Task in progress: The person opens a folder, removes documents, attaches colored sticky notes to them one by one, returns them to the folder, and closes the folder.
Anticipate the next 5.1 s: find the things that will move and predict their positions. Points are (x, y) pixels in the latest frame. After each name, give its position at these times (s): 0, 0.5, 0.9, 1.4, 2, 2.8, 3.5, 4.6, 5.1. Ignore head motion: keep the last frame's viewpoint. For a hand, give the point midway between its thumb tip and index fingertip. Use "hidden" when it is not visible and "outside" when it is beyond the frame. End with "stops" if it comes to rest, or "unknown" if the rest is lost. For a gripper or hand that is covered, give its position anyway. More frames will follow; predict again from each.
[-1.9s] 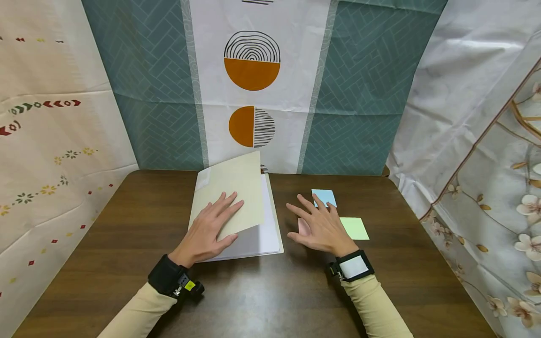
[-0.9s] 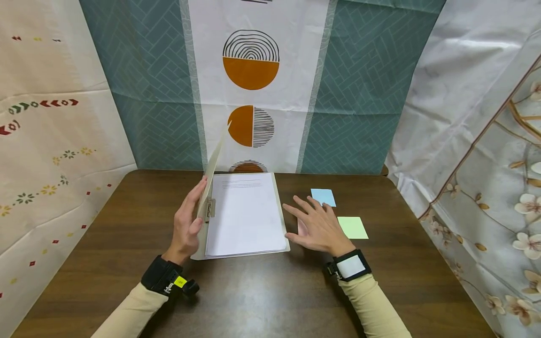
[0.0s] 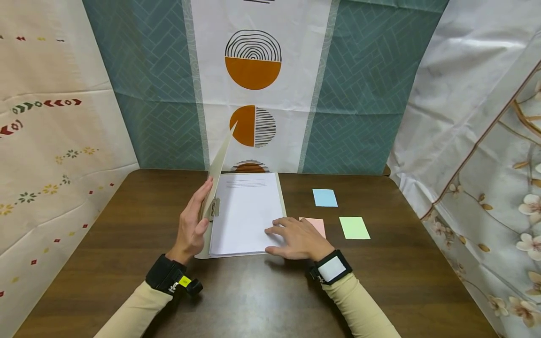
cream folder with metal clip: (213, 202) (210, 201) (206, 201) (206, 201) (206, 187) (207, 198) (205, 204) stops
left hand: (206, 199) (202, 197) (189, 193) (187, 197) (201, 191) (183, 183) (161, 188) (199, 214) (201, 215)

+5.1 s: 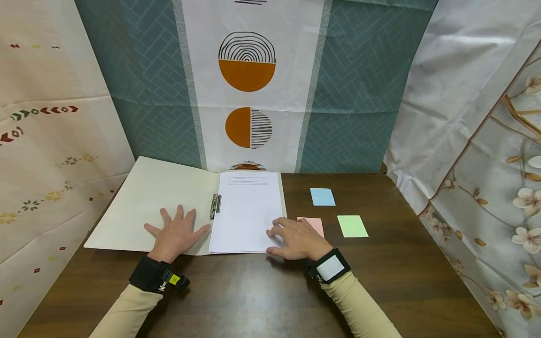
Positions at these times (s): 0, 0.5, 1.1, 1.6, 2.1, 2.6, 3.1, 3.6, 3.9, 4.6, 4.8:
cream folder with metal clip: (204, 207) (204, 208) (205, 208) (204, 208) (205, 209) (205, 209) (205, 209) (212, 211) (214, 211) (224, 214) (224, 215)
stack of white documents: (247, 210) (247, 210) (247, 210) (247, 210) (247, 210) (247, 210) (247, 210) (247, 210) (255, 213) (259, 216) (242, 222)
right hand: (266, 244) (266, 243) (267, 242) (282, 227) (267, 218) (249, 224) (251, 237) (260, 240) (263, 242) (276, 245) (274, 243)

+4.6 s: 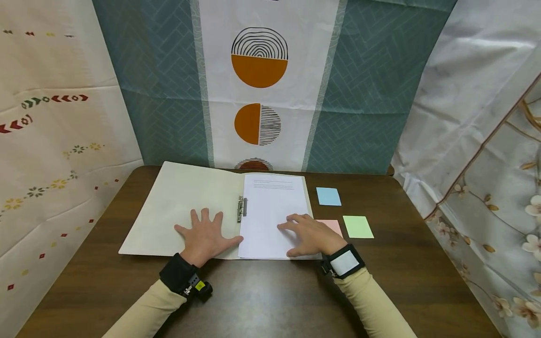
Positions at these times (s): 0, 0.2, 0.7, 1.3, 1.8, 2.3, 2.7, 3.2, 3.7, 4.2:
stack of white documents: (274, 213) (286, 200) stops
right hand: (282, 242) (280, 240) (262, 213) (237, 209) (231, 212) (231, 218) (234, 218) stops

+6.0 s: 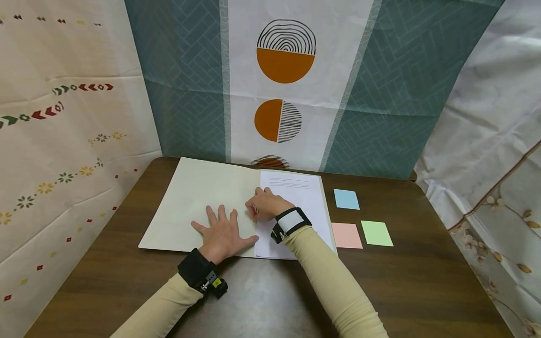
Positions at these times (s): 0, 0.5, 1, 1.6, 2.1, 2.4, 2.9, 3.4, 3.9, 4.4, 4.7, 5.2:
right hand: (253, 220) (253, 219) (251, 215) (252, 204) (255, 190) (259, 184) (261, 183) (259, 187) (260, 187) (274, 187) (293, 189) (311, 193)

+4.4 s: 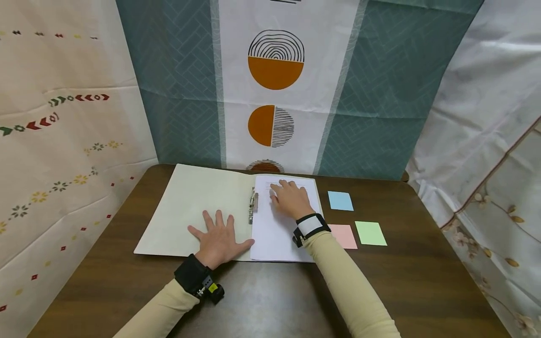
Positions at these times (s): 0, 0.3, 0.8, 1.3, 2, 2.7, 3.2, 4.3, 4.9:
stack of white documents: (282, 220) (282, 220) (282, 220) (282, 220) (287, 216) (287, 214) stops
right hand: (268, 190) (288, 192) (305, 196) (310, 192) (306, 194) (311, 195) (307, 198) (307, 203) (310, 199)

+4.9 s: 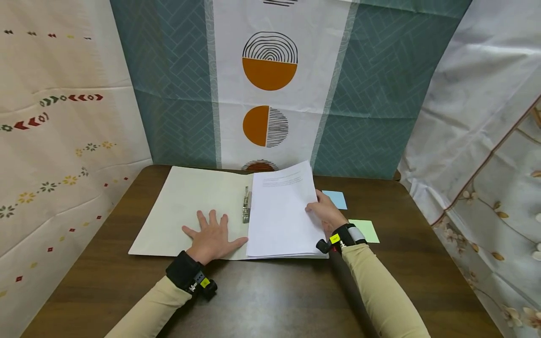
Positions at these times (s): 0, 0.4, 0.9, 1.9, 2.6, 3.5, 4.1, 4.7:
cream folder with metal clip: (236, 210) (233, 210) (225, 208) (210, 205) stops
stack of white documents: (284, 210) (292, 205) (297, 202) (300, 200) (292, 210) (276, 234) (275, 247) (273, 246)
left hand: (232, 228) (229, 228) (221, 228) (204, 223) stops
right hand: (304, 199) (314, 195) (318, 193) (322, 192) (315, 201) (299, 218) (296, 231) (295, 230)

